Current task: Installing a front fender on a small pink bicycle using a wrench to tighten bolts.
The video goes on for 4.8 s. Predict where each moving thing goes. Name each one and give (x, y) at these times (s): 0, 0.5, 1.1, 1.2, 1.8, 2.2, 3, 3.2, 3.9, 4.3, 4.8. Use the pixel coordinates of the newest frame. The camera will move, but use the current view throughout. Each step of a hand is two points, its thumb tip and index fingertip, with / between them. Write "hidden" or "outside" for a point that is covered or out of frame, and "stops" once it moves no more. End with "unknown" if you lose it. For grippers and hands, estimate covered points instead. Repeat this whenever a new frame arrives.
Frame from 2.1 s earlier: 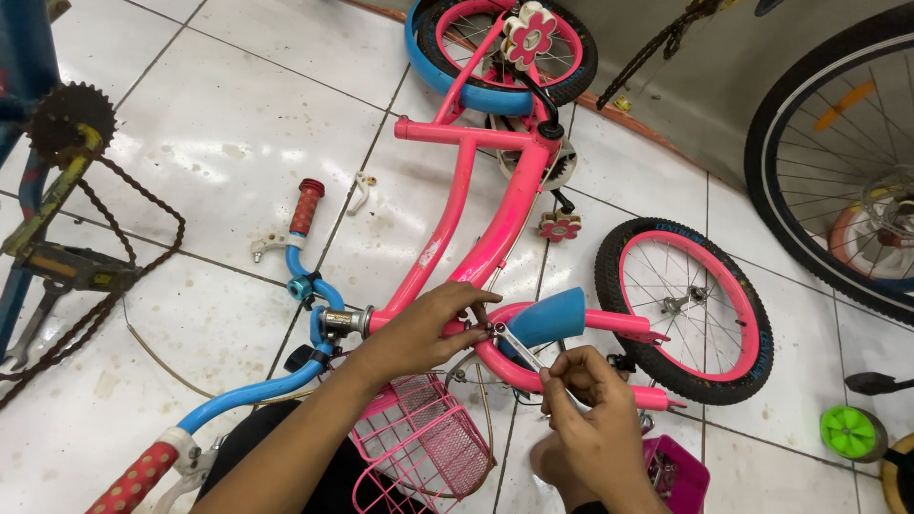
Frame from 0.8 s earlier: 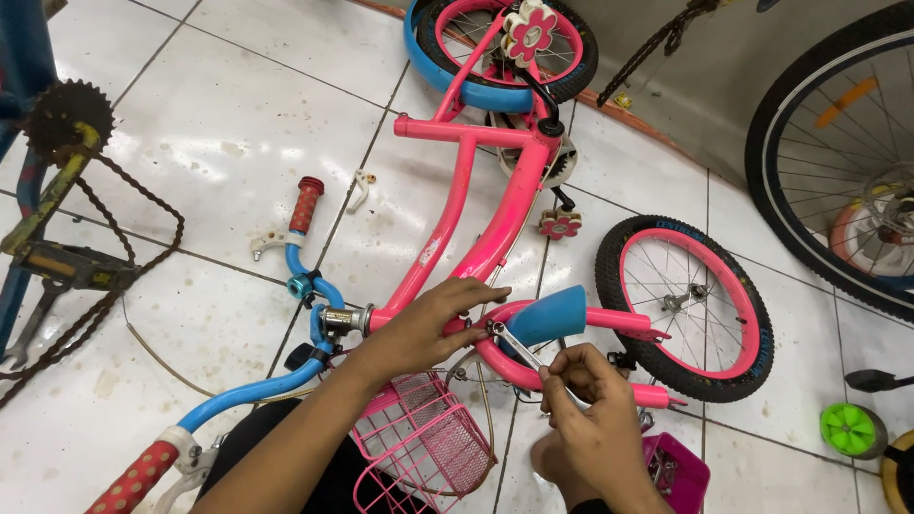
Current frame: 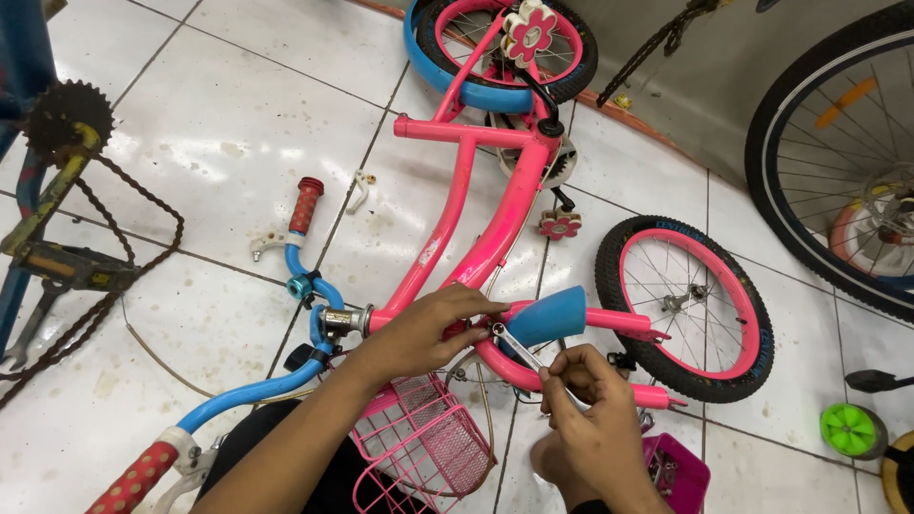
silver combination wrench: (520, 350) (531, 348) (552, 390) (558, 398) (579, 424) (546, 411) (547, 389) (544, 389) (548, 389) (550, 417) (602, 457)
left hand: (487, 336)/(512, 306) (488, 333)/(502, 323) (499, 328)/(496, 324) (501, 328)/(477, 326) (471, 321)/(497, 329) (503, 322)/(489, 322) (492, 316)/(498, 300) (498, 321)/(496, 325) (502, 317)/(505, 314) (549, 386)/(541, 389) (575, 466)/(565, 468)
right hand: (543, 374)/(553, 381) (557, 376)/(568, 384) (574, 416)/(583, 424) (584, 424)/(594, 435) (603, 447)/(615, 459) (567, 433)/(567, 421) (568, 416)/(570, 402) (563, 414)/(565, 400) (568, 414)/(569, 404) (577, 440)/(576, 429) (668, 449)/(638, 446)

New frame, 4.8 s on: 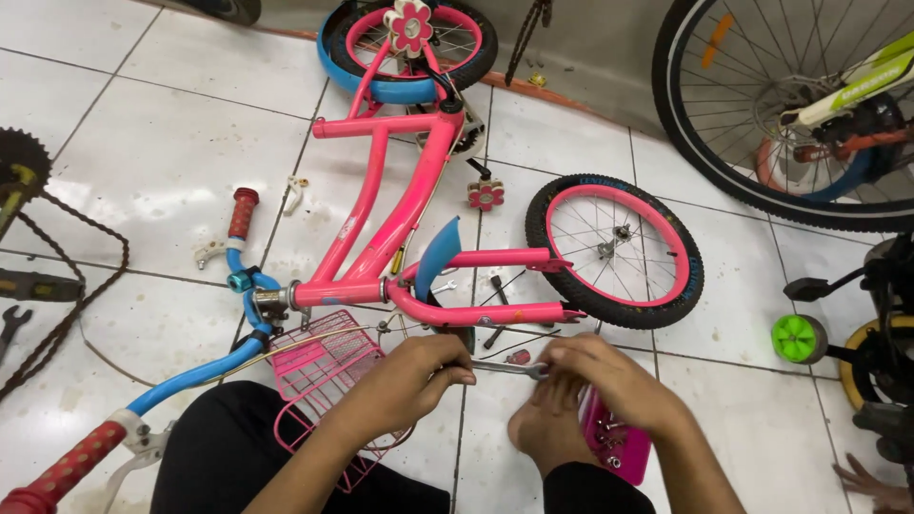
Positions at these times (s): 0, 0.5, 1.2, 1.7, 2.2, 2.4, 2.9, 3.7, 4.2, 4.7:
silver combination wrench: (503, 367) (538, 352) (563, 358) (555, 356) (522, 348) (501, 343) (447, 318) (418, 280) (418, 288) (415, 280)
left hand: (472, 374)/(465, 378) (512, 364)/(505, 369) (540, 369)/(531, 376) (534, 367)/(523, 373) (501, 359)/(488, 366) (481, 356)/(469, 358) (424, 328)/(414, 332) (392, 300)/(386, 300) (387, 291)/(382, 293) (381, 291)/(377, 292)
right hand: (562, 350)/(544, 358) (529, 341)/(548, 342) (733, 478)/(709, 468) (524, 357)/(583, 322) (609, 357)/(599, 333) (520, 364)/(513, 315) (531, 344)/(492, 322) (445, 292)/(442, 291) (429, 293)/(449, 293) (428, 287)/(432, 314)

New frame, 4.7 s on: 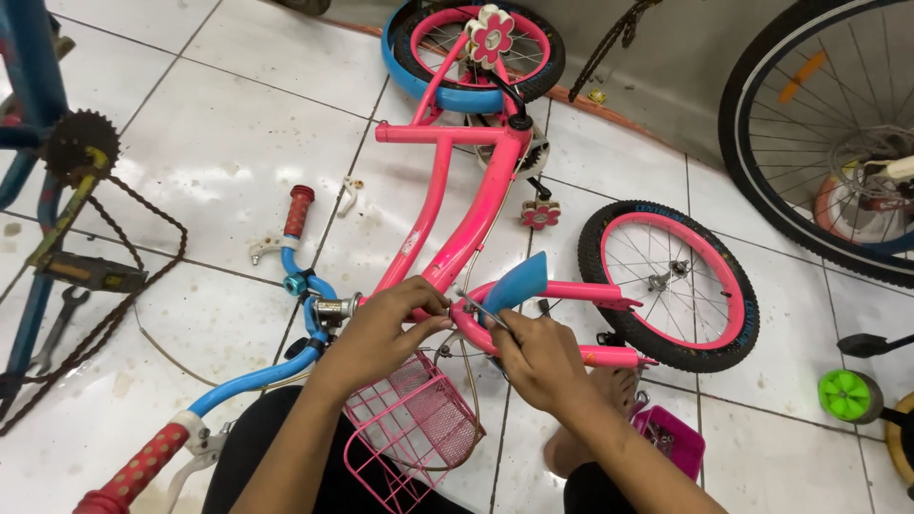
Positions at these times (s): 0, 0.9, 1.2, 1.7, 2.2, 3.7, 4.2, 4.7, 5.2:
silver combination wrench: (486, 313) (578, 430) (608, 453) (604, 412) (540, 415) (498, 377) (534, 398) stops
left hand: (454, 323)/(446, 323) outside outside outside (569, 478)/(568, 467) (471, 386)/(490, 388) (425, 320)/(436, 317) (424, 321)/(436, 321) (442, 330)/(442, 327)
right hand: (500, 323)/(500, 351) outside outside outside (546, 435)/(544, 432) (496, 410)/(490, 406) (454, 362)/(446, 335) (454, 384)/(458, 406) (478, 302)/(490, 337)

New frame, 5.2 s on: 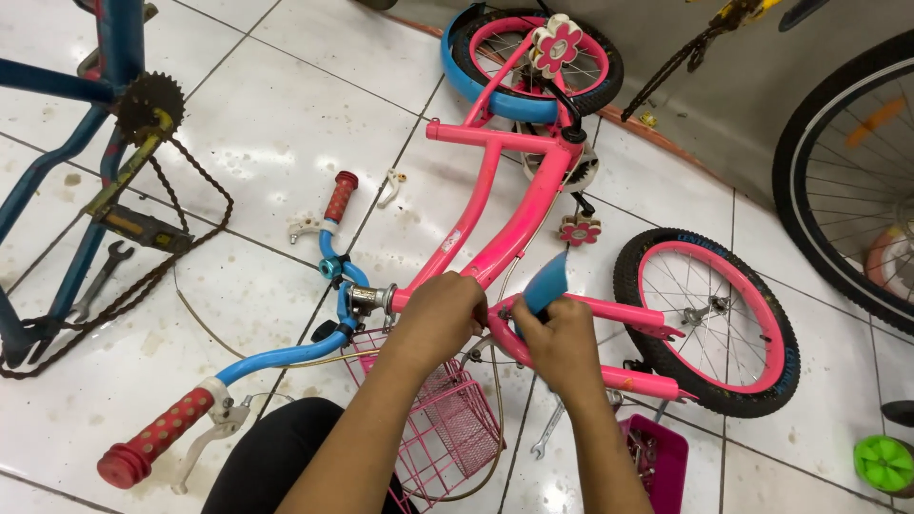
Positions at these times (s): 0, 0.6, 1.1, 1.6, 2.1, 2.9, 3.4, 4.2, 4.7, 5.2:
blue front fender with wire stay: (544, 287) (565, 275) (693, 301) (863, 405) (913, 390) (799, 463) (735, 481) (742, 461) outside (801, 507)
left hand: (479, 330)/(480, 326) (480, 328)/(480, 325) (523, 344)/(535, 352) (577, 390)/(580, 394) (654, 440)/(653, 435) outside outside outside outside (748, 505)/(741, 501)
right hand: (520, 306)/(529, 343) (549, 276)/(554, 321) (712, 297)/(703, 316) outside outside (906, 468)/(892, 440) (767, 457)/(748, 431) (829, 486)/(736, 457) outside (803, 500)/(770, 462)

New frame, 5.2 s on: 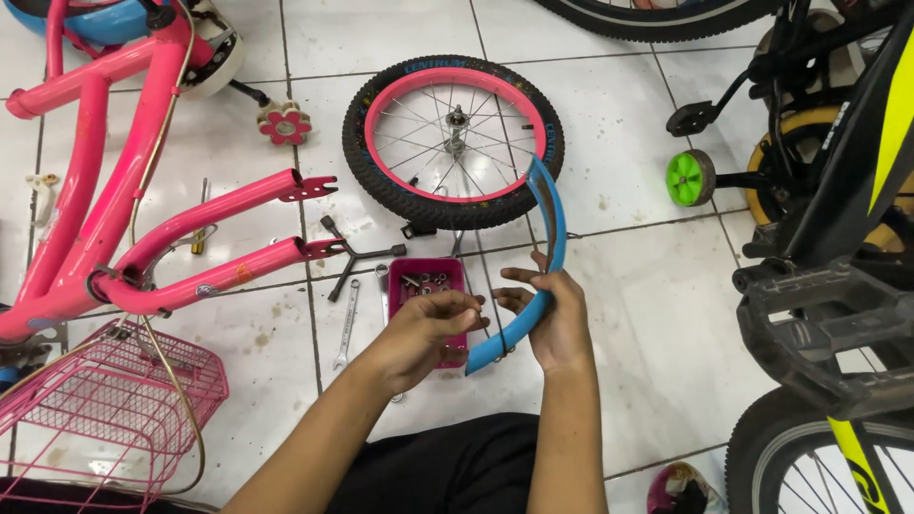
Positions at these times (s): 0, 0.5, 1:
blue front fender with wire stay: (547, 283) (510, 278) (600, 262)
left hand: (478, 315)/(482, 312) (506, 292)/(509, 296) (504, 271)/(504, 272)
right hand: (532, 278)/(530, 255) (499, 312)/(491, 273) (583, 273)/(582, 245)

